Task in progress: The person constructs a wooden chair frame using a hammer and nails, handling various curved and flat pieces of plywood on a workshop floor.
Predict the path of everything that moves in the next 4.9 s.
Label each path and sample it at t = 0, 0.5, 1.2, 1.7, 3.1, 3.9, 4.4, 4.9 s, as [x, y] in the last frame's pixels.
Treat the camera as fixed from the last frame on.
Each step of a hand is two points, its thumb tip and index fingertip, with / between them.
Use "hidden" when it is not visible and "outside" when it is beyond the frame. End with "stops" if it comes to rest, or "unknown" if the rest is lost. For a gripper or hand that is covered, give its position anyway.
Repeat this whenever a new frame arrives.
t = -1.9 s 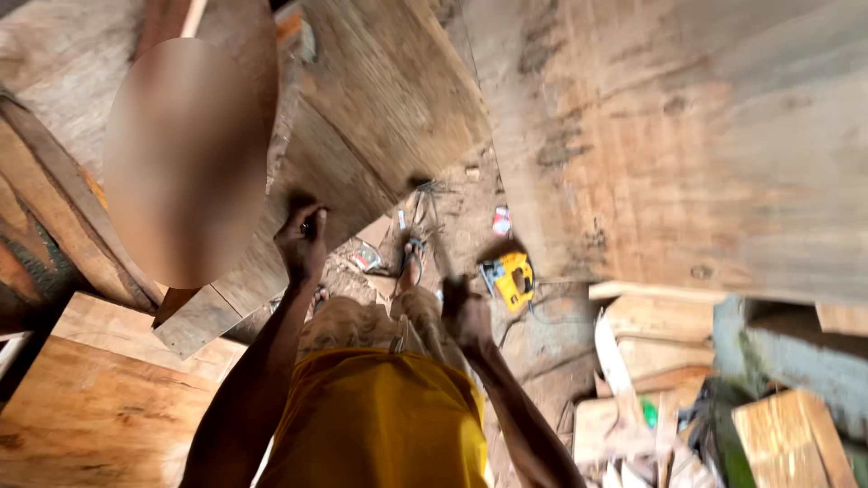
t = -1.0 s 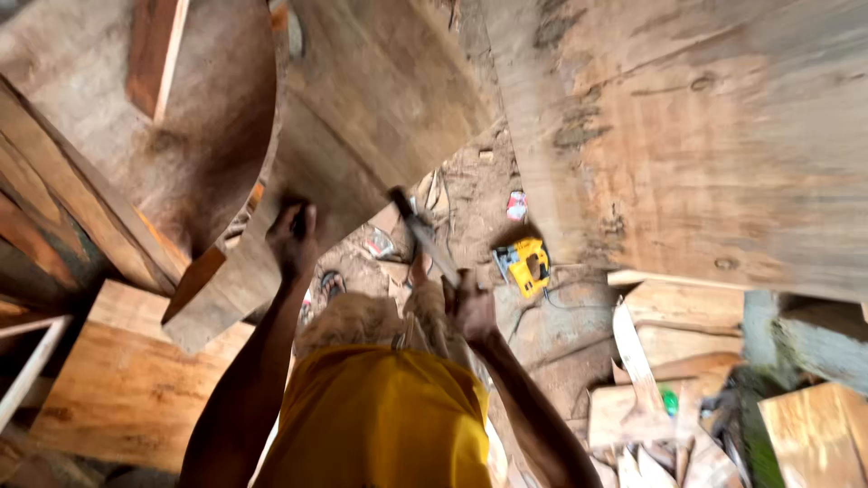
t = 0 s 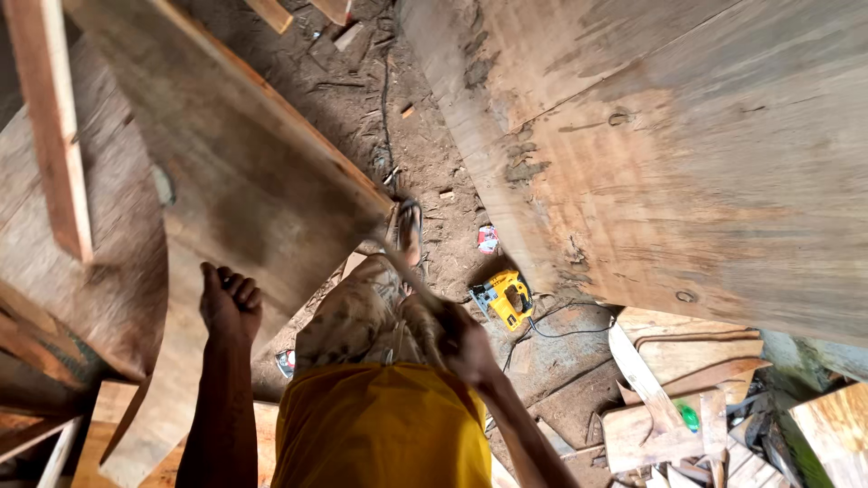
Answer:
hammer with wooden handle: [411, 278] [255, 257] [329, 303] [325, 349] stops
long reddish wooden strip: [52, 129] [52, 129] [52, 129] [140, 188] outside [276, 181] [275, 138] [302, 210]
left hand: [198, 267]/[222, 282] [183, 344]/[190, 352] [269, 328]/[287, 327] [417, 408]/[423, 397] [377, 179]/[390, 202] [398, 256]/[376, 259] [421, 267]/[398, 273] [457, 299]/[440, 312]
right hand: [440, 334]/[432, 302] [292, 319]/[270, 284] [258, 242]/[249, 221] [216, 128]/[173, 86] outside [278, 101]/[300, 95] [290, 104]/[304, 99] [284, 145]/[311, 127]

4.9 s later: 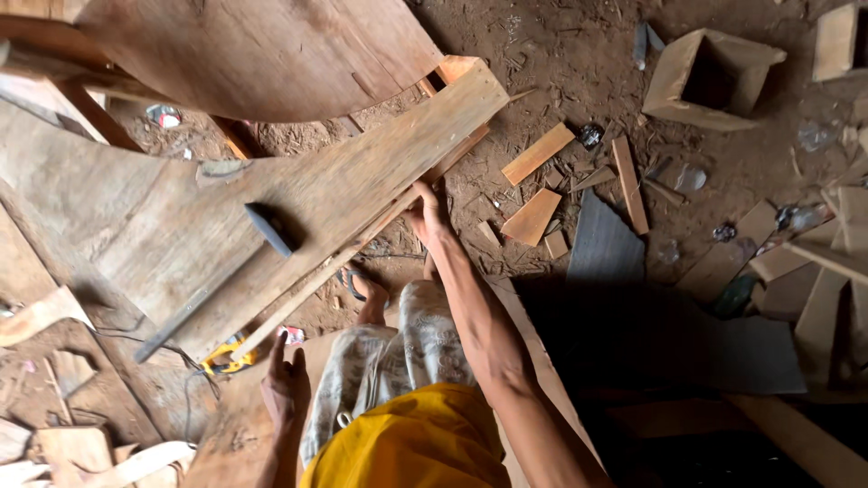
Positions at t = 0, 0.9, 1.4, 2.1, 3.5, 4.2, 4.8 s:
hammer with wooden handle: [217, 282] [217, 282] [217, 282] [217, 282] [217, 282] [316, 178] [511, 356]
left hand: [301, 353]/[281, 333] [252, 322]/[276, 322] [259, 320]/[280, 321] [261, 319]/[271, 323] [301, 340]/[309, 335] [277, 318]/[287, 332] [332, 299]/[337, 303]
right hand: [415, 183]/[428, 162] [418, 174]/[426, 153] [432, 197]/[425, 172] [431, 191]/[428, 178] [249, 276]/[257, 250] [325, 138]/[373, 99] [485, 367]/[489, 368]

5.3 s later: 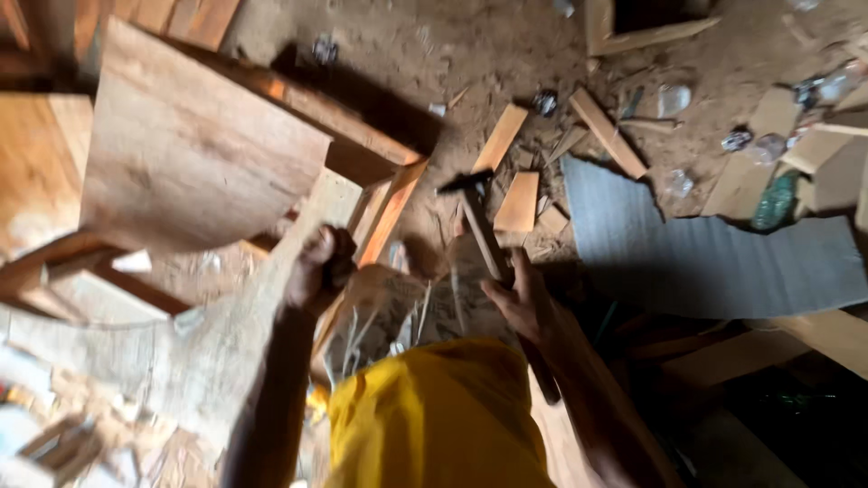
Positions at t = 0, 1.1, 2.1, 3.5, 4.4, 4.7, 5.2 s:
hammer with wooden handle: [495, 260] [464, 184] [473, 146] [412, 155] [413, 147] [414, 145] [422, 146]
long reddish wooden strip: [346, 264] [346, 264] [346, 264] [340, 242] hidden hidden hidden
left hand: [325, 234]/[330, 244] [393, 147]/[389, 144] [394, 151]/[389, 152] [332, 264]/[341, 254] [331, 265]/[331, 269] [329, 267]/[334, 264] [336, 269]/[336, 280]
right hand: [485, 279]/[496, 258] [481, 223]/[480, 197] [498, 189]/[499, 190] [387, 168]/[398, 162] [390, 165]/[396, 161] [391, 167]/[410, 140] [399, 166]/[405, 161]

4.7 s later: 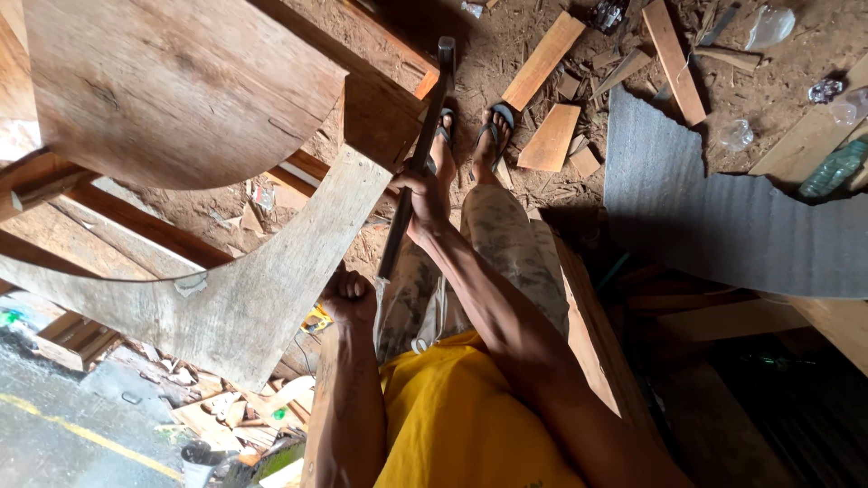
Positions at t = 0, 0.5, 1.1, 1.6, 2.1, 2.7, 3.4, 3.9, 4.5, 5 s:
hammer with wooden handle: [420, 152] [429, 155] [429, 176] [436, 169] [466, 172] [468, 163] [423, 170] [432, 174] [444, 173] [442, 184]
long reddish wooden strip: hidden hidden hidden hidden hidden hidden hidden [355, 312] [355, 307] [368, 283]
left hand: [331, 272]/[335, 269] [338, 272]/[339, 284] [349, 276]/[353, 287] [337, 363]/[347, 337] [322, 373]/[341, 356] [309, 376]/[315, 348] [277, 386]/[293, 368] [285, 401]/[305, 384] [283, 422]/[309, 394] [292, 406]/[310, 387]
right hand: [394, 181]/[416, 145] [403, 182]/[410, 173] [408, 195]/[400, 195] [419, 169]/[412, 154] [447, 156]/[439, 140] [455, 145]/[447, 136] [412, 164]/[407, 164] [415, 164]/[410, 159] [425, 166]/[418, 166] [423, 179]/[417, 181]

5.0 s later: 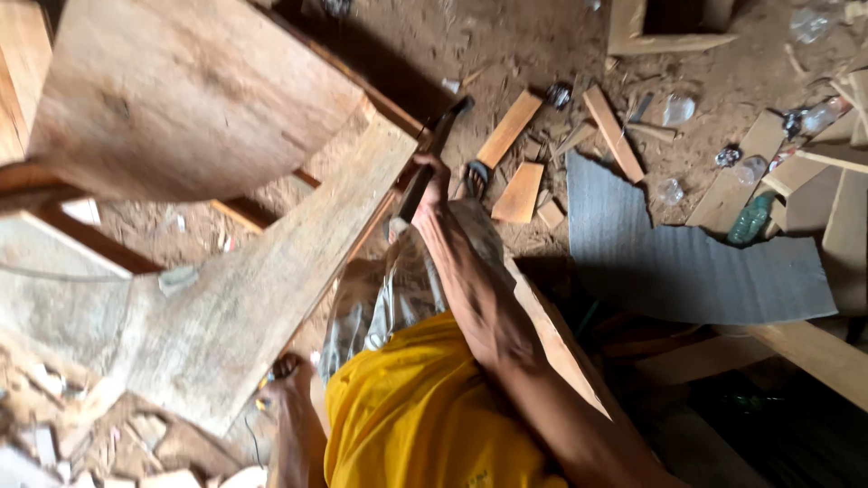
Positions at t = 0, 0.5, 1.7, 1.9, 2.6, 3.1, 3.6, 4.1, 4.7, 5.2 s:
hammer with wooden handle: [431, 160] [429, 169] [402, 164] [403, 165] [476, 135] [469, 200] [454, 236] [452, 230] [460, 221] [468, 185]
long reddish wooden strip: [355, 247] hidden [336, 238] hidden hidden hidden hidden hidden hidden hidden
left hand: [244, 397]/[270, 372] [241, 387]/[272, 360] [277, 257]/[333, 239] [287, 234]/[314, 232] [268, 242]/[305, 246] [270, 249]/[293, 257] [270, 251]/[289, 254] [272, 251]/[290, 251] [270, 248]/[300, 257] [274, 248]/[289, 248]
right hand: [416, 153]/[408, 157] [421, 158]/[404, 141] [390, 160]/[385, 160] [392, 159]/[388, 161] [460, 184]/[457, 193] [489, 248]/[478, 256] [468, 248]/[455, 268] [467, 245]/[454, 265] [478, 240]/[465, 261] [496, 211]/[490, 232]

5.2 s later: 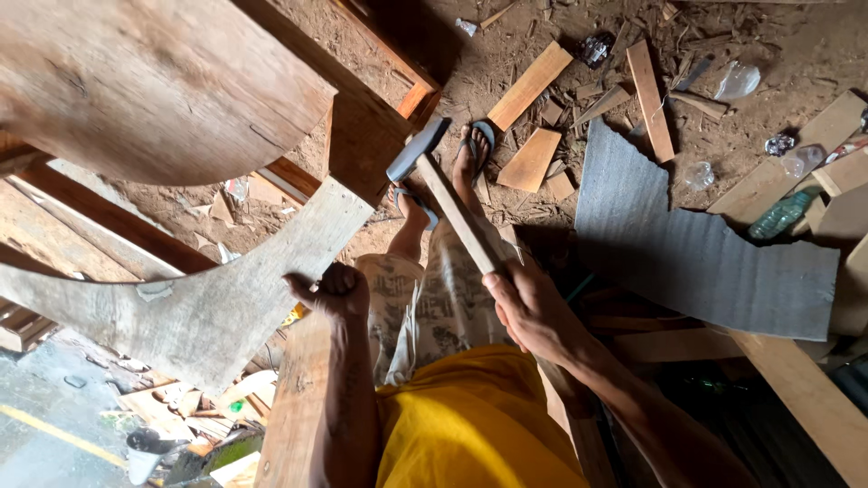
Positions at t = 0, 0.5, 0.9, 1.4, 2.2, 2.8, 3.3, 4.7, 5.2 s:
hammer with wooden handle: [465, 237] [469, 241] [528, 233] [469, 244] [666, 126] [457, 228] [481, 217] [520, 228] [516, 230]
left hand: [285, 281]/[299, 280] [283, 287]/[314, 291] [285, 283]/[307, 285] [287, 275]/[306, 277] [291, 271]/[318, 279] [280, 261]/[326, 245] [283, 262]/[338, 218] [357, 231]/[380, 218] [352, 219]/[368, 237]
right hand: [496, 273]/[493, 289] [521, 262]/[518, 276] [533, 247]/[521, 259] [533, 270]/[515, 269] [616, 201]/[587, 215] [470, 260]/[476, 280] [489, 248]/[490, 267] [523, 249]/[514, 267] [519, 255]/[513, 271]

